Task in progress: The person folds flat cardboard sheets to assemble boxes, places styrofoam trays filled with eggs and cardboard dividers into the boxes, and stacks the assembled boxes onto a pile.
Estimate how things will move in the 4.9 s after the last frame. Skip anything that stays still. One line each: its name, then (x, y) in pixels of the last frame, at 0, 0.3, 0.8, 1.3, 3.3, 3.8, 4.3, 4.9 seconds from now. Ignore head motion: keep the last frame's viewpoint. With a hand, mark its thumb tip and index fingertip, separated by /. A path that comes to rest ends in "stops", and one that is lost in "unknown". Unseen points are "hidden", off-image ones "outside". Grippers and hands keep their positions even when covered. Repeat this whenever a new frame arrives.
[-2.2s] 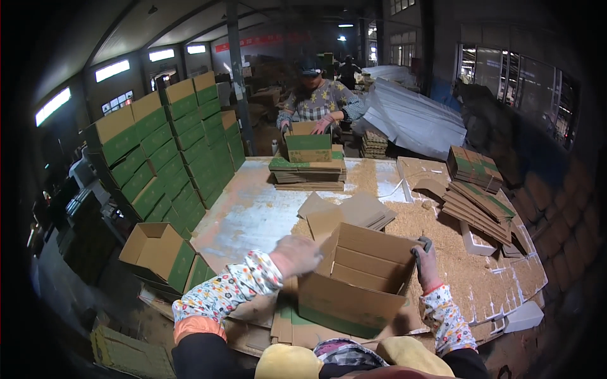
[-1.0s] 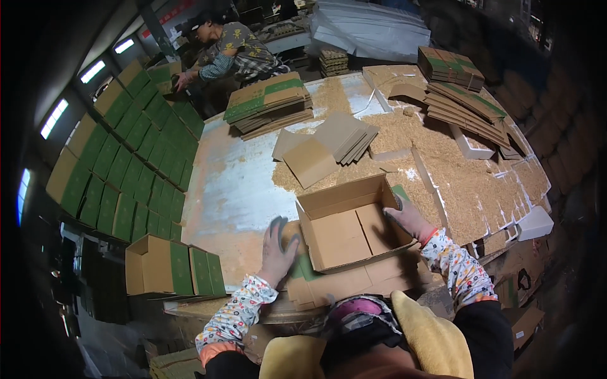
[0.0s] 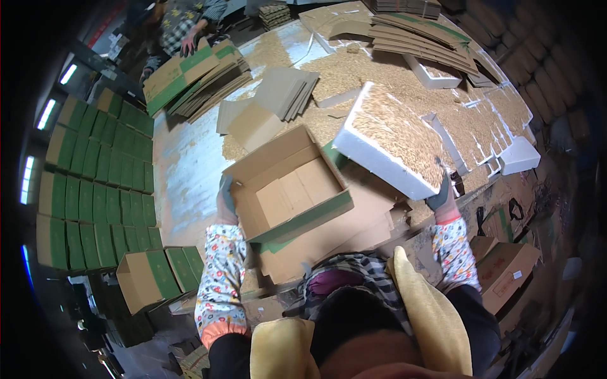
green and brown cardboard box: (287, 185) (317, 206) (296, 185) (295, 185) (125, 282) (133, 273) (133, 265) (133, 265)
green and brown cardboard box: (327, 223) (327, 223) (327, 223) (327, 223) (327, 223) (327, 223) (305, 221) (326, 188)
white styrofoam egg tray with husks: (391, 140) (304, 154) (300, 188) (300, 188) hidden hidden hidden hidden
brown cardboard divider sheet: (278, 92) (278, 92) (278, 92) (302, 105) (129, 277) (132, 269) hidden hidden
left hand: (228, 182)/(233, 177) (235, 157)/(257, 148) (246, 183)/(241, 179) (247, 182)/(242, 179) (148, 309)/(144, 304) (166, 301)/(161, 300) (276, 258)/(253, 254) (294, 231)/(272, 224)
right hand: (418, 183)/(423, 165) (356, 149)/(342, 128) (325, 109)/(324, 101) (323, 107)/(324, 103) (141, 266)/(146, 248) (141, 247)/(151, 241) (374, 200)/(388, 187) (383, 178)/(384, 166)

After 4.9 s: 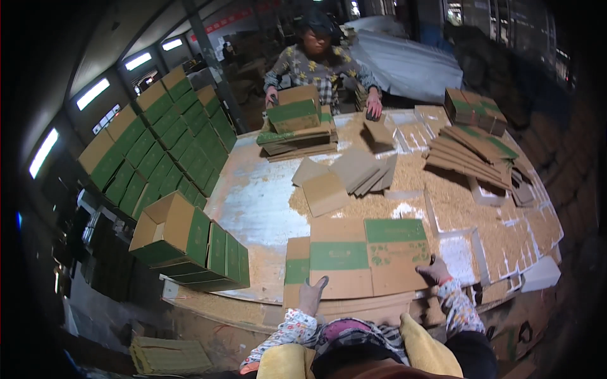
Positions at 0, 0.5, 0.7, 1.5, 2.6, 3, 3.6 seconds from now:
green and brown cardboard box: (370, 258) (358, 237) (349, 237) (354, 255) (329, 260) (331, 251) (375, 255)
white styrofoam egg tray with husks: (449, 208) (449, 208) (449, 208) (449, 208) (448, 208) (431, 205) (366, 228)
left hand: (330, 281)/(313, 268) (287, 237)/(293, 238) (273, 225)/(277, 226) (328, 247)/(301, 232) (296, 234)/(294, 225) (296, 224)/(293, 216) (329, 201)/(338, 201)
right hand: (419, 266)/(423, 257) (436, 213)/(437, 208) (425, 215)/(423, 205) (377, 267)/(381, 228) (449, 220)/(455, 235) (454, 226)/(444, 222) (410, 241)/(405, 226)

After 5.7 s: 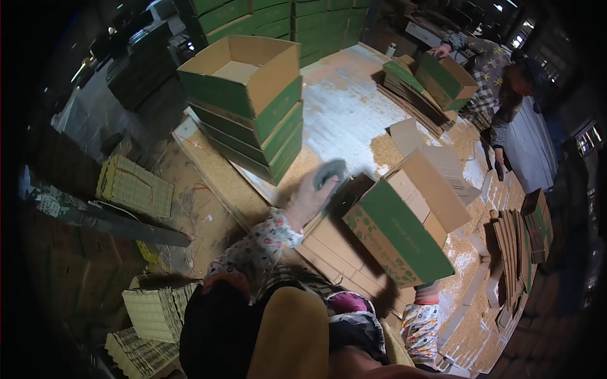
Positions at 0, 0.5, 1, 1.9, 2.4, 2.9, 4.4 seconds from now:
green and brown cardboard box: (406, 220) (262, 49) (246, 51) stops
green and brown cardboard box: (341, 251) (341, 251) (380, 245) (431, 257) (427, 262) (441, 262) (409, 259)
brown cardboard divider sheet: (413, 194) hidden hidden (237, 32) (237, 32) hidden hidden
left hand: (337, 180)/(338, 162) (205, 86)/(205, 83) (337, 223)/(324, 205) (404, 259)/(396, 244) (409, 250)/(409, 206) (383, 250)/(394, 234) (415, 191)/(423, 197)
right hand: (422, 253)/(425, 243) (299, 72)/(303, 60) (410, 288)/(415, 288) (454, 252)/(477, 250) (459, 256)/(480, 241) (477, 287)/(462, 269) (468, 298)/(475, 285)

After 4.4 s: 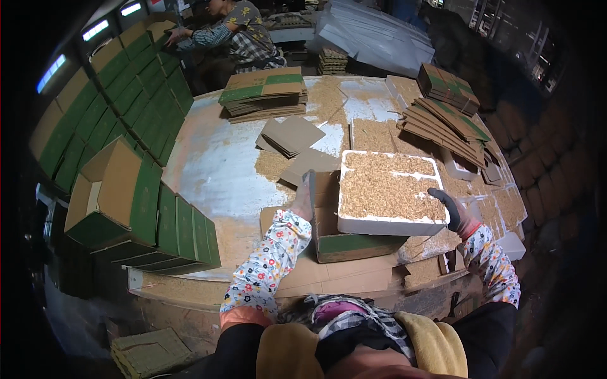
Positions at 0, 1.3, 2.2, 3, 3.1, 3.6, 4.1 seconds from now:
green and brown cardboard box: (356, 227) (368, 213) (351, 217) (99, 183) stops
green and brown cardboard box: (332, 273) (332, 273) (332, 273) (332, 273) (332, 273) (359, 226) (369, 220)
brown cardboard divider sheet: (309, 168) (360, 213) hidden hidden hidden hidden hidden
left hand: (309, 177)/(320, 175) (361, 249)/(363, 238) (295, 212)/(300, 212) (108, 259)/(99, 257) (187, 267)/(168, 255) (281, 223)/(276, 215) (348, 244)/(328, 240)
right hand: (430, 207)/(425, 192) (376, 226)/(378, 200) (387, 212)/(378, 207) (182, 206)/(179, 175) (285, 224)/(289, 186) (435, 208)/(444, 201) (379, 194)/(402, 172)

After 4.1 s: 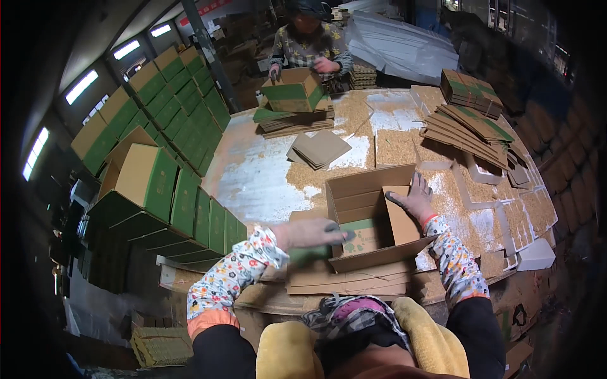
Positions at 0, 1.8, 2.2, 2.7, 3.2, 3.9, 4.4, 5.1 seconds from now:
green and brown cardboard box: (377, 218) (344, 230) (333, 240) (333, 239) (348, 231) (377, 215) (356, 228) (369, 220)
white styrofoam egg tray with husks: (484, 170) (484, 170) (484, 170) (478, 175) (452, 197) (373, 210) (364, 226) (371, 220)
left hand: (353, 238)/(339, 236) (311, 203)/(312, 194) (306, 206)/(304, 193) (308, 206)/(309, 195) (314, 195)/(308, 187) (345, 195)/(339, 188) (329, 196)/(326, 192) (332, 212)/(327, 207)
right hand: (394, 197)/(417, 176) (455, 220)/(451, 222) (478, 193)/(487, 208) (483, 182)/(486, 182) (467, 228)/(475, 218) (419, 207)/(425, 192) (420, 212)/(429, 204) (436, 260)/(455, 249)

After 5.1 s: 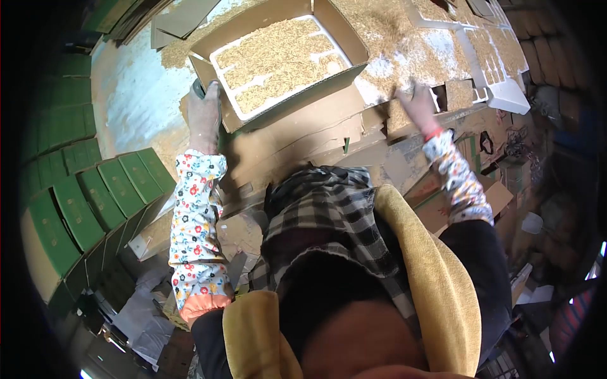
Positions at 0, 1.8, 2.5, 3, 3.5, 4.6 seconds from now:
green and brown cardboard box: (303, 137) (303, 137) (303, 137) (303, 137) (303, 137) (293, 65)
left hand: (217, 84)/(210, 79) (231, 74)/(215, 70) (237, 88)/(226, 97) (86, 330)/(84, 330) (87, 302)/(89, 316) (196, 96)/(182, 86)
right hand: (391, 92)/(413, 75) (290, 92)/(277, 68) (319, 50)/(315, 34) unknown

